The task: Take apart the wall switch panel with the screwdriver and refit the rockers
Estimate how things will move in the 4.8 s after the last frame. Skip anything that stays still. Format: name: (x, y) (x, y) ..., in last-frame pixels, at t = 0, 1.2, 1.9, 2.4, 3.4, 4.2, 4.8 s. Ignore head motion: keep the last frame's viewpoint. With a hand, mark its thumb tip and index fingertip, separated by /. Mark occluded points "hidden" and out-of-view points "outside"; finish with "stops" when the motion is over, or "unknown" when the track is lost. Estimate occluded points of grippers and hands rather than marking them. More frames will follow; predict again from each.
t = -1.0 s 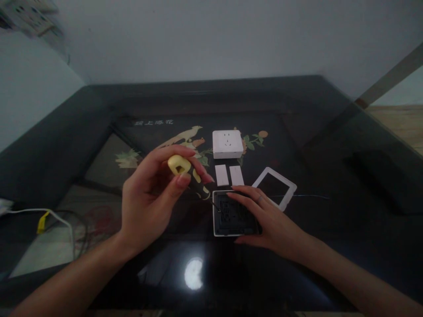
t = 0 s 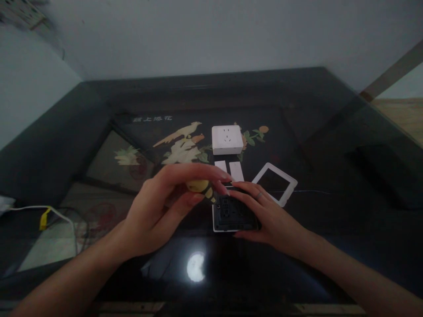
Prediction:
yellow and black screwdriver: (204, 189) (211, 186) (214, 180) stops
left hand: (203, 199)/(220, 171) (235, 197)/(245, 179) (229, 192)/(248, 168) (235, 197)/(243, 165) (227, 195)/(238, 170) (216, 187)/(246, 147) (215, 187)/(240, 161)
right hand: (235, 232)/(227, 194) (235, 230)/(226, 193) (234, 230)/(226, 194) (235, 231)/(227, 194) (234, 240)/(229, 189) (244, 228)/(234, 186) (244, 228)/(234, 186)

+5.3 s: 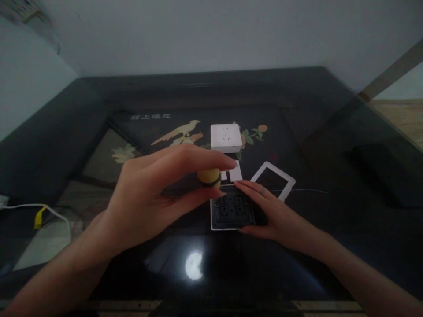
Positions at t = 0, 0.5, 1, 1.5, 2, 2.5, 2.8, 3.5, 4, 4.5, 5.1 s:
yellow and black screwdriver: (210, 179) (209, 177) (207, 184) (203, 179) (212, 188) (213, 189) (210, 185) (203, 181) (165, 142) (181, 174) (185, 179)
left hand: (217, 190)/(241, 170) (214, 188)/(235, 160) (209, 190)/(234, 166) (207, 189)/(230, 149) (219, 196)/(241, 171) (221, 195)/(239, 169) (222, 206)/(238, 164) (218, 191)/(219, 168) (170, 147)/(162, 131) (182, 176)/(186, 167) (211, 214)/(215, 182)
right hand: (242, 226)/(232, 183) (242, 226)/(232, 184) (242, 227)/(232, 184) (241, 226)/(233, 185) (241, 227)/(233, 185) (242, 226)/(233, 184) (242, 227)/(232, 184) (241, 228)/(232, 184) (241, 232)/(229, 188) (241, 228)/(229, 195) (242, 228)/(237, 205)

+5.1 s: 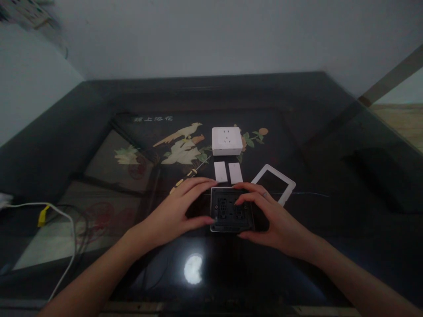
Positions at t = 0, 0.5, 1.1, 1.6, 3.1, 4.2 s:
dark grey switch module: (232, 210) (233, 213) (234, 225) (238, 214) (236, 216) (246, 235)
left hand: (211, 216)/(216, 184) (220, 239)/(225, 188) (212, 241)/(228, 203) (224, 232)/(227, 223) (225, 234)/(225, 215) (225, 236)/(228, 226)
right hand: (241, 230)/(237, 207) (242, 245)/(239, 205) (261, 231)/(242, 218) (255, 223)/(250, 219) (263, 220)/(238, 199) (253, 212)/(250, 208)

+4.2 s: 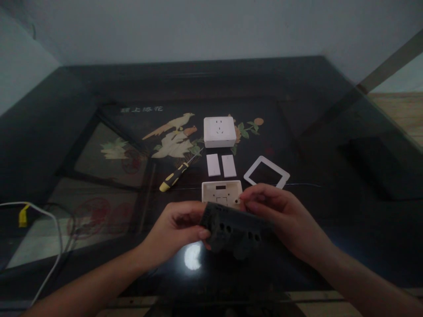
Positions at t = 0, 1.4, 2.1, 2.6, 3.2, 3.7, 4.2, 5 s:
dark grey switch module: (237, 230) (240, 209) (242, 180) (185, 203) (193, 212) (202, 208) (200, 190) (187, 198)
white rocker: (229, 166) (229, 166) (229, 166) (229, 166) (228, 166) (227, 166) (231, 153) (193, 195)
left hand: (214, 233)/(218, 222) (197, 182)/(200, 182) (194, 173)/(200, 174) (178, 186)/(196, 192) (189, 209)/(201, 188) (192, 246)/(208, 186) (200, 228)/(199, 174) (203, 229)/(184, 170)
right hand: (245, 207)/(241, 202) (252, 199)/(251, 217) (256, 174)/(251, 194) (198, 215)/(185, 195) (195, 167)/(191, 171) (233, 172)/(226, 159) (233, 167)/(227, 148) (206, 214)/(195, 179)

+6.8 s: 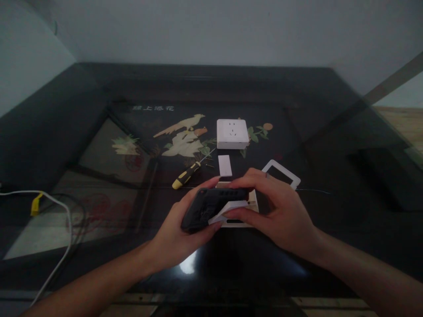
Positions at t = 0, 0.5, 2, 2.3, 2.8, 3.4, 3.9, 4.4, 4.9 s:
dark grey switch module: (213, 205) (212, 215) (211, 205) (254, 203) (278, 190) (272, 192) (265, 198) (264, 201) (269, 200)
white rocker: (228, 210) (232, 213) (225, 212) (269, 207) (290, 194) (283, 194) (276, 201) (276, 205) (281, 206)
white rocker: (225, 166) (225, 166) (225, 166) (225, 166) (225, 164) (235, 154) (258, 192) (257, 198) (263, 197)
left hand: (222, 222)/(217, 179) (219, 226)/(223, 191) (225, 229)/(214, 178) (230, 229)/(237, 182) (225, 177)/(230, 158) (236, 171)/(240, 140) (254, 208)/(270, 178) (252, 216)/(267, 183) (258, 209)/(275, 185)
right hand: (223, 211)/(225, 194) (226, 220)/(227, 206) (222, 208)/(215, 183) (265, 198)/(261, 182) (293, 180)/(283, 172) (287, 188)/(278, 179) (280, 194)/(268, 183) (280, 199)/(267, 184) (285, 201)/(272, 187)

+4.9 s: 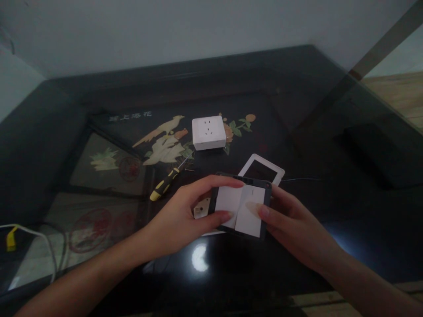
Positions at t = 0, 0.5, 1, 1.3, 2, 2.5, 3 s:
left hand: (230, 215)/(242, 187) (233, 216)/(245, 193) (233, 213)/(242, 188) (235, 208)/(235, 174) (238, 224)/(237, 167) (236, 223)/(239, 172) (235, 223)/(245, 173)
right hand: (253, 205)/(243, 190) (256, 213)/(246, 190) (254, 213)/(245, 189) (251, 215)/(243, 190) (253, 208)/(243, 184) (257, 201)/(243, 183) (255, 202)/(243, 185)

